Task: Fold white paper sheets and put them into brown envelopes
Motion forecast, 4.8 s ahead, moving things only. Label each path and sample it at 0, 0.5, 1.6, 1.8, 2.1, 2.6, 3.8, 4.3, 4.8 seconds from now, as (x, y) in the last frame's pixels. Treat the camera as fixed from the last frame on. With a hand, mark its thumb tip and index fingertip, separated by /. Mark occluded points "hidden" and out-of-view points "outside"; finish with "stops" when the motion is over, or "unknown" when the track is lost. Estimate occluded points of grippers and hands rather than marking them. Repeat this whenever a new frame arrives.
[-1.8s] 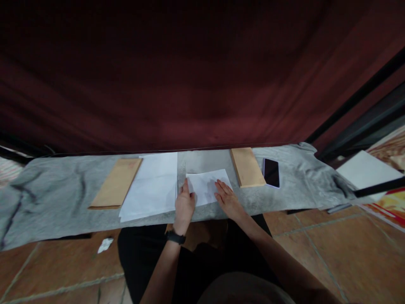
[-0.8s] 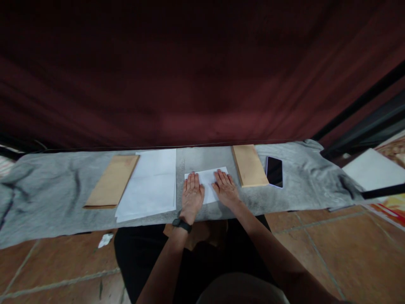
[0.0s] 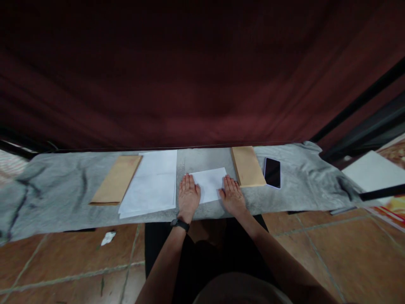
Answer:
left hand: (196, 187)/(191, 176) (210, 186)/(207, 175) (198, 185)/(194, 174) (196, 186)/(191, 175) (204, 194)/(199, 181) (208, 206)/(208, 190) (209, 218)/(207, 201) (200, 215)/(195, 201) (207, 202)/(206, 188)
right hand: (221, 191)/(225, 178) (221, 191)/(225, 179) (213, 182)/(217, 170) (216, 184)/(221, 172) (219, 185)/(223, 174) (209, 203)/(207, 189) (216, 209)/(216, 194) (223, 211)/(224, 196) (211, 198)/(210, 187)

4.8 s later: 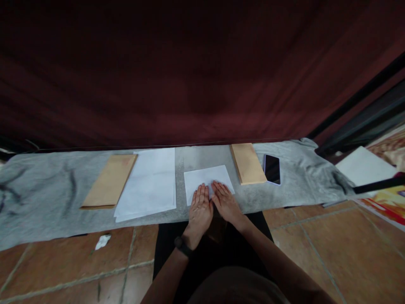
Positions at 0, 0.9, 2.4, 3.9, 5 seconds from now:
left hand: (209, 201)/(208, 186) (207, 186)/(206, 174) (199, 194)/(193, 182) (207, 211)/(215, 196) (197, 215)/(207, 203)
right hand: (214, 197)/(211, 185) (210, 184)/(208, 175) (220, 187)/(224, 176) (221, 210)/(220, 208) (207, 200)/(201, 193)

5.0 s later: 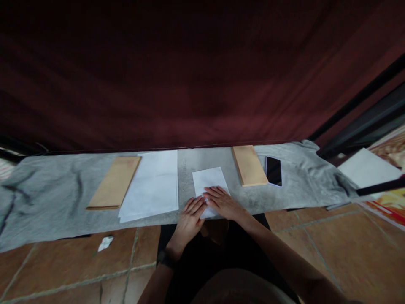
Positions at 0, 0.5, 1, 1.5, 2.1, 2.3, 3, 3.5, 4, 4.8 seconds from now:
folded white paper sheet: (211, 192) (211, 191) (212, 192) (212, 192) (212, 193) (211, 193) (211, 188) (211, 184) stops
left hand: (199, 216)/(209, 205) (202, 215)/(209, 205) (200, 215)/(208, 205) (210, 218)/(213, 205) (215, 192)/(212, 181) (204, 193)/(204, 183) (200, 201)/(201, 204) (198, 186)/(197, 187) (198, 184)/(197, 185) (203, 200)/(205, 198)
right hand: (209, 202)/(203, 195) (211, 188)/(209, 177) (233, 200)/(223, 192) (233, 210)/(221, 203) (229, 214)/(220, 203) (229, 212)/(221, 203) (228, 198)/(225, 199) (225, 184)/(225, 186) (224, 182)/(226, 185) (227, 187)/(225, 187)

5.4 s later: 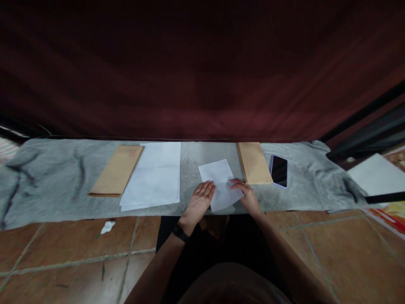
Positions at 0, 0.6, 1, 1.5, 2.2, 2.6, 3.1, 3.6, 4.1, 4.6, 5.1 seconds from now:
left hand: (207, 198)/(216, 188) (207, 198)/(214, 188) (205, 199)/(214, 187) (203, 199)/(212, 189) (203, 204)/(211, 193) (225, 195)/(227, 184) (219, 183)/(220, 172) (204, 175)/(203, 166) (201, 179)/(206, 171) (202, 211)/(210, 207) (199, 195)/(200, 195)
right hand: (237, 191)/(231, 190) (244, 196)/(234, 189) (214, 204)/(215, 188) (229, 205)/(232, 190) (229, 206)/(218, 198) (228, 208)/(219, 201) (229, 207)/(219, 200) (228, 207)/(219, 200) (229, 210)/(219, 203) (223, 212)/(214, 207) (232, 198)/(230, 200)

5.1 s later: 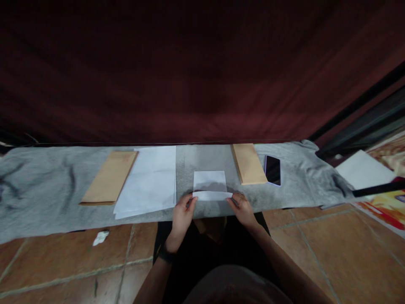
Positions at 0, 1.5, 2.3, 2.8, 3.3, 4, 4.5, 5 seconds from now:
left hand: (195, 198)/(196, 198) (195, 181)/(194, 182) (195, 180)/(192, 181) (196, 180)/(193, 181) (196, 181)/(193, 181) (216, 193)/(213, 181) (215, 202)/(205, 186) (207, 202)/(197, 187)
right hand: (228, 199)/(226, 201) (225, 182)/(225, 185) (224, 180)/(226, 183) (224, 179)/(226, 182) (212, 191)/(211, 181) (211, 197)/(208, 184) (216, 198)/(216, 184) (223, 199)/(225, 186)

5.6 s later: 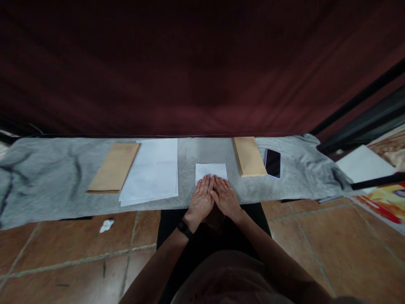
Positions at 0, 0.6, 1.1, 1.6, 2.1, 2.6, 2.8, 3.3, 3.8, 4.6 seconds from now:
left hand: (211, 194)/(214, 178) (208, 193)/(204, 179) (206, 188)/(203, 174) (214, 183)/(213, 171) (210, 179)/(212, 167) (204, 177)/(202, 166) (201, 178)/(198, 166) (213, 189)/(212, 175) (211, 194)/(215, 178) (207, 194)/(200, 178)
right hand: (212, 193)/(211, 180) (221, 193)/(222, 179) (224, 193)/(225, 180) (223, 190)/(223, 178) (211, 179)/(211, 168) (215, 176)/(217, 166) (218, 177)/(222, 166) (221, 178)/(224, 166) (210, 193)/(211, 179) (221, 194)/(223, 180)

